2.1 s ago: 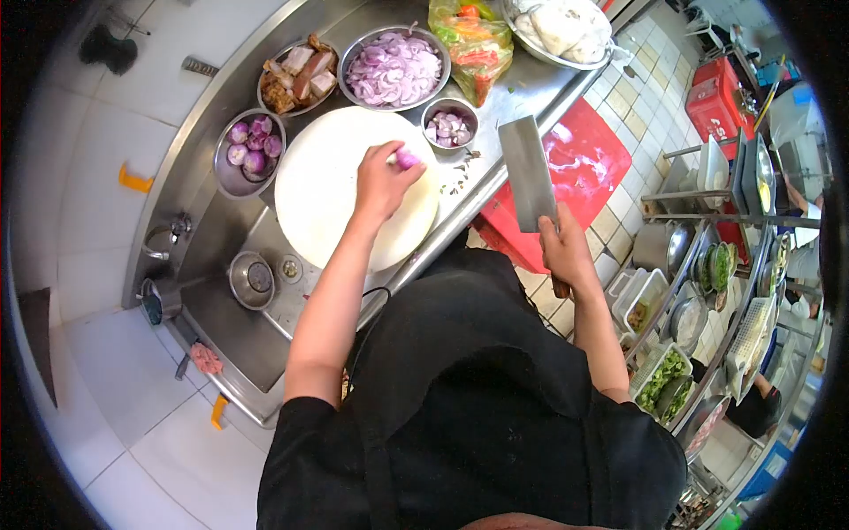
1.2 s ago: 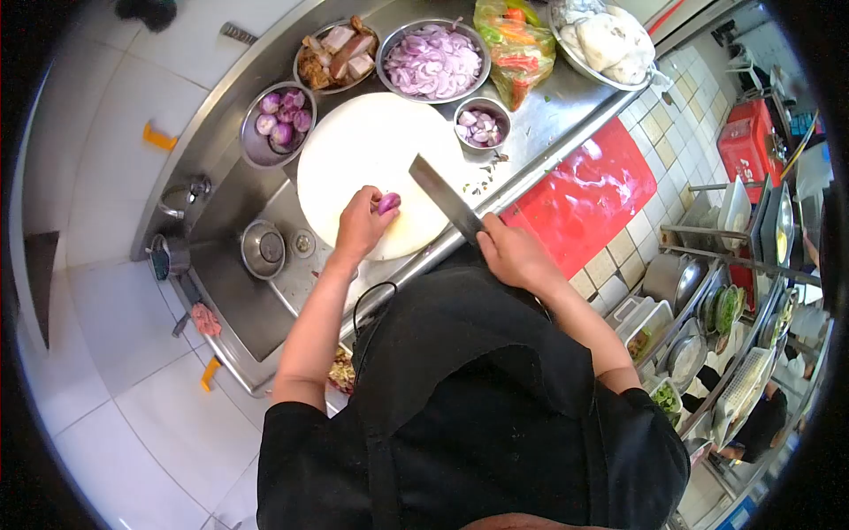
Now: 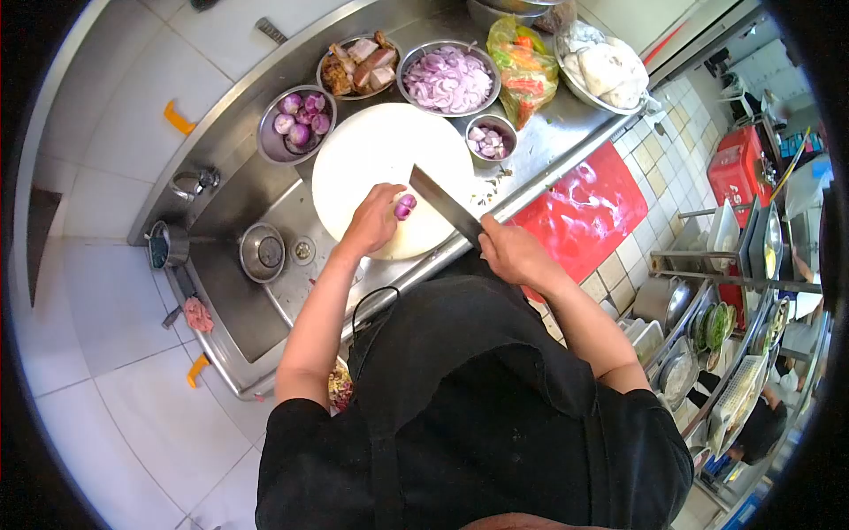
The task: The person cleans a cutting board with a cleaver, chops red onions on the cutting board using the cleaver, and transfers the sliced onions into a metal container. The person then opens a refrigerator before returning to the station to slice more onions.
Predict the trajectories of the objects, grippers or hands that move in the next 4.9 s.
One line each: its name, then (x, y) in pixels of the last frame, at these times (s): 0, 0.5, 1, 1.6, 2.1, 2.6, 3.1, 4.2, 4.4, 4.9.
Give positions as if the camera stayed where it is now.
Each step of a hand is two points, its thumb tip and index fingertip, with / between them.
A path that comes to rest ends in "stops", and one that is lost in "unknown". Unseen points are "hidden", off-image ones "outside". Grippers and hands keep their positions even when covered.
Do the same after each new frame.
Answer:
cleaver with wooden handle: (455, 213) (446, 216) (434, 213) (460, 207) (547, 204) (570, 205) (541, 206) (508, 212) (506, 216) (509, 219)
red onion half: (405, 207) (412, 205) (412, 208) (413, 205) (476, 150) hidden hidden hidden hidden hidden
left hand: (397, 207)/(401, 189) (416, 212)/(407, 196) (412, 211)/(404, 197) (417, 207)/(402, 184) (484, 158)/(479, 133) (320, 107)/(315, 101) (313, 131)/(300, 106) (274, 120)/(282, 118) (282, 121)/(274, 119) (310, 132)/(316, 126)
right hand: (484, 235)/(488, 228) (471, 241)/(475, 235) (467, 240)/(468, 234) (484, 230)/(492, 222) (554, 222)/(556, 224) (574, 224)/(577, 231) (551, 227)/(555, 231) (525, 236)/(533, 238) (522, 237)/(531, 240) (523, 243)/(530, 241)

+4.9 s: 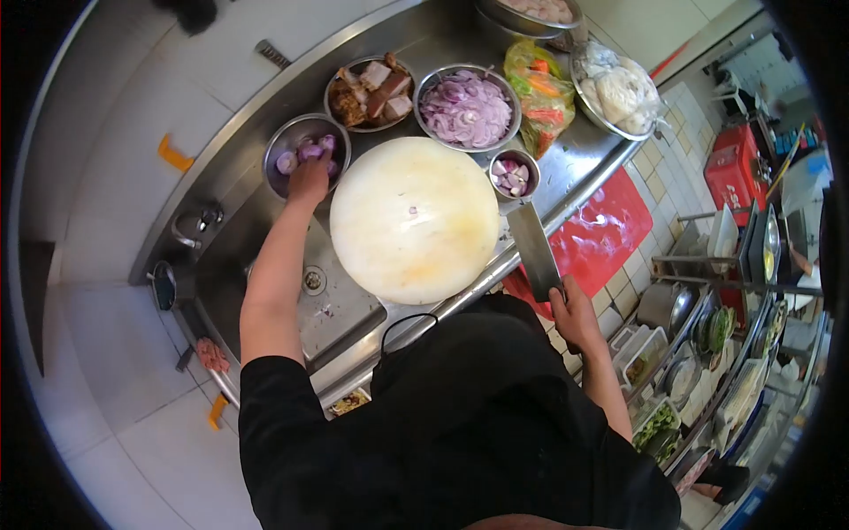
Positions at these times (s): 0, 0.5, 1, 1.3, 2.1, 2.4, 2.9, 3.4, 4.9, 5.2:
cleaver with wooden handle: (539, 264) (530, 271) (532, 265) (498, 264) (464, 272) (469, 266) (475, 268) (478, 267) (466, 272) (481, 276)
peeled red onion: hidden hidden (363, 188) (436, 246) (439, 251) (440, 252) (442, 246) (438, 247) stops
left hand: (321, 167)/(326, 159) (328, 168)/(329, 152) (362, 191)/(360, 174) (429, 257)/(431, 236) (436, 262)/(431, 245) (441, 256)/(436, 238) (442, 254)/(435, 238) (438, 254)/(432, 239) (436, 257)/(428, 244) (431, 257)/(425, 240)
right hand: (553, 288)/(558, 285) (545, 298)/(550, 293) (544, 292)/(549, 287) (519, 289)/(525, 283) (501, 301)/(498, 293) (494, 283)/(497, 274) (506, 293)/(510, 288) (508, 291)/(512, 285) (502, 296)/(503, 289) (510, 299)/(513, 289)

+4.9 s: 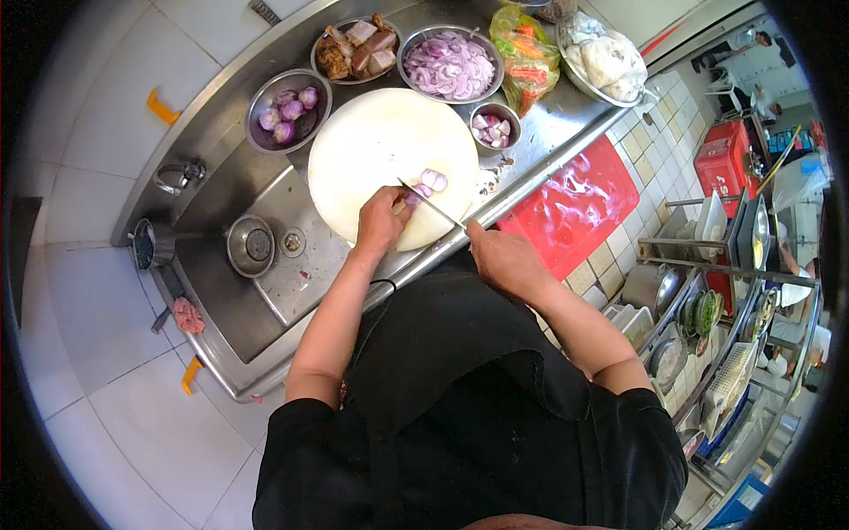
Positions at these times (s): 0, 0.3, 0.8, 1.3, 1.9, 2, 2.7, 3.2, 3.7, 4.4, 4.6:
cleaver with wooden handle: (442, 213) (457, 216) (457, 213) (447, 210) (459, 208) (476, 198) (583, 199) (527, 198) (458, 205) (458, 201) (469, 199)
peeled red onion: (414, 196) (413, 197) (416, 195) (423, 201) (422, 197) (423, 197) (494, 121) hidden hidden hidden hidden
left hand: (412, 202)/(405, 190) (407, 202)/(402, 184) (418, 203)/(410, 184) (423, 204)/(415, 191) (426, 208)/(409, 183) (435, 206)/(413, 175) (501, 130)/(492, 101) (416, 185)/(422, 174) (422, 196)/(416, 181) (417, 192)/(412, 163) (420, 200)/(416, 178)
right hand: (479, 239)/(480, 233) (487, 241)/(490, 232) (483, 241)/(488, 235) (481, 237)/(481, 227) (488, 232)/(493, 225) (501, 225)/(507, 220) (591, 221)/(594, 226) (546, 219)/(549, 217) (489, 225)/(491, 219) (489, 219)/(492, 213) (497, 222)/(502, 217)

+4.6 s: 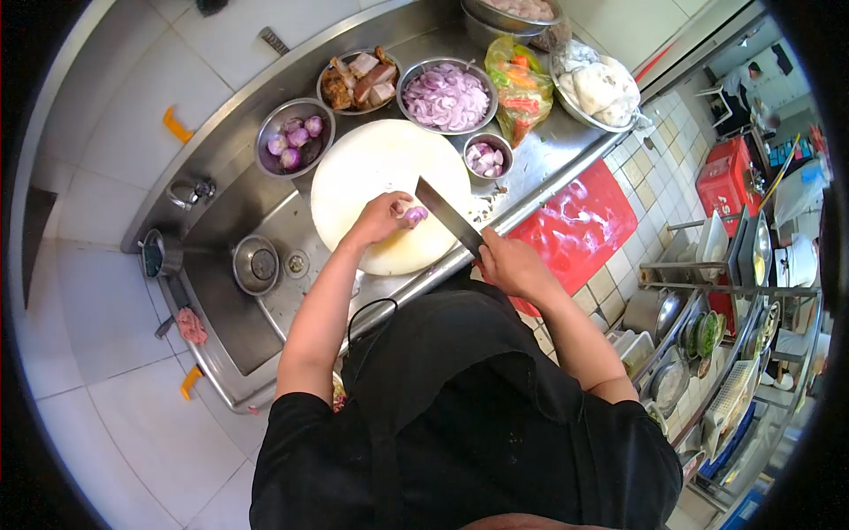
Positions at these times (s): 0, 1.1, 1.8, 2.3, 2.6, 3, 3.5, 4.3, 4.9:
cleaver with wooden handle: (458, 225) (458, 234) (440, 232) (443, 234) (489, 227) (549, 225) (546, 211) (492, 224) (497, 232)
red onion half: (415, 215) (415, 215) (417, 220) (416, 220) (425, 214) (484, 150) hidden hidden hidden
left hand: (414, 226)/(412, 206) (412, 223)/(420, 204) (421, 225)/(412, 210) (418, 227)/(409, 209) (435, 222)/(421, 197) (485, 165)/(485, 136) (424, 139)/(418, 127) (304, 139)/(295, 123) (258, 117)/(258, 116)
right hand: (484, 247)/(489, 242) (478, 255)/(484, 250) (466, 256)/(469, 247) (471, 256)/(474, 247) (509, 249)/(514, 243) (560, 245)/(566, 246) (562, 227)/(566, 231) (512, 242)/(518, 239) (518, 250)/(523, 248)

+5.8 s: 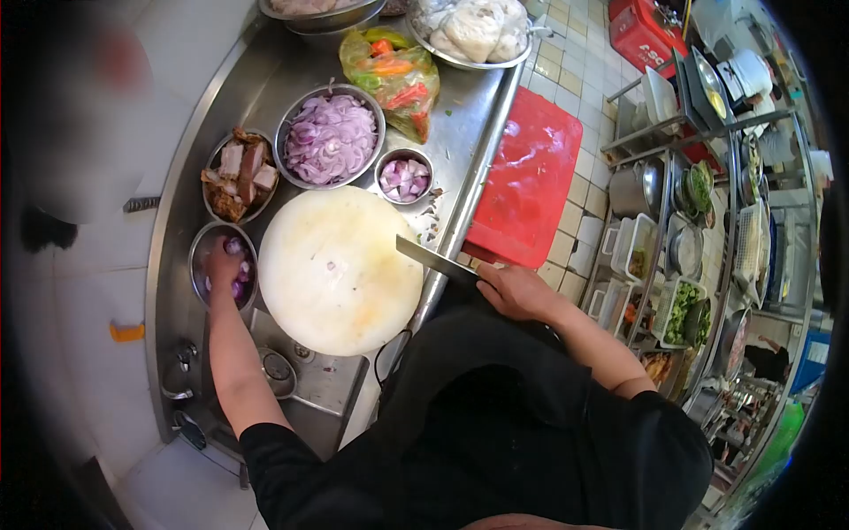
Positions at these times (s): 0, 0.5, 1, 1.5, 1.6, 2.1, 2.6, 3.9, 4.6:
cleaver with wooden handle: (448, 268) (449, 267) (449, 270) (447, 269) (442, 266) (361, 255) (361, 255) hidden hidden
small round metal container: (405, 178) (405, 178) (405, 178) (405, 178) (405, 178) (405, 178) (504, 183) (710, 154) (692, 83)
left hand: (240, 250)/(225, 233) (201, 248)/(210, 243) (204, 261)/(215, 250) (205, 260)/(214, 253) (205, 264)/(211, 257) (310, 306)/(303, 299) (312, 294)/(315, 296) (618, 64)/(610, 56) outside
right hand: (482, 284)/(486, 275) (484, 283)/(488, 276) (482, 284)/(486, 279) (480, 288)/(480, 277) (466, 285)/(459, 268) (434, 203)/(423, 177) (503, 211)/(513, 197) (707, 168)/(709, 167) (692, 93)/(693, 95)

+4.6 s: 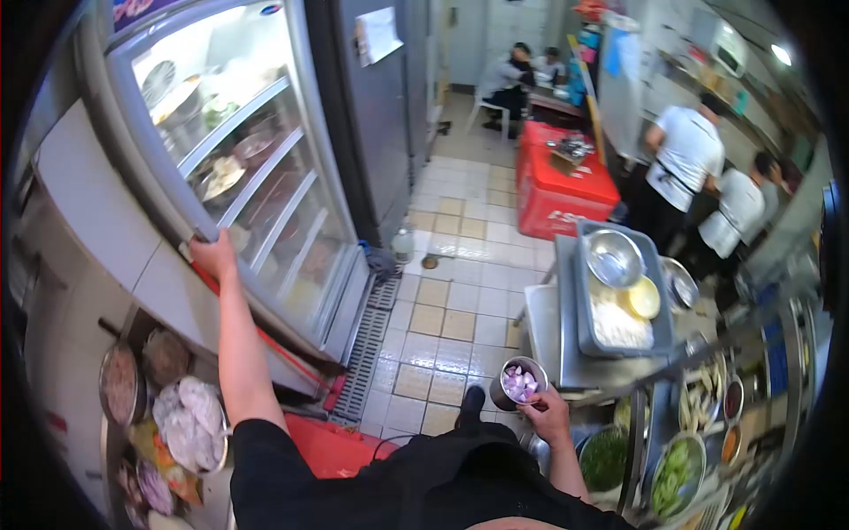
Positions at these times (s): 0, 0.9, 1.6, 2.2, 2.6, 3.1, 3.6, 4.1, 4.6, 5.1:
small round metal container: (520, 383) (444, 244) (303, 194) hidden hidden hidden hidden hidden hidden hidden
glass refrigerator door: (252, 179) (345, 120) (401, 74) (399, 74) (384, 87) (304, 163) (267, 193) stops
left hand: (221, 222)/(200, 231) (417, 271)/(393, 252) (311, 206)/(300, 209) (251, 213)/(244, 219) (276, 208)/(266, 209) (361, 292)/(359, 291) (349, 354)/(347, 357) (382, 512)/(383, 511) outside outside
right hand: (520, 404)/(528, 400) (474, 260)/(468, 249) (473, 143)/(492, 124) (468, 136)/(474, 142) (465, 147)/(470, 149) (463, 195)/(452, 182) (447, 288)/(442, 291) (401, 433)/(397, 431) (437, 372)/(444, 367) outside

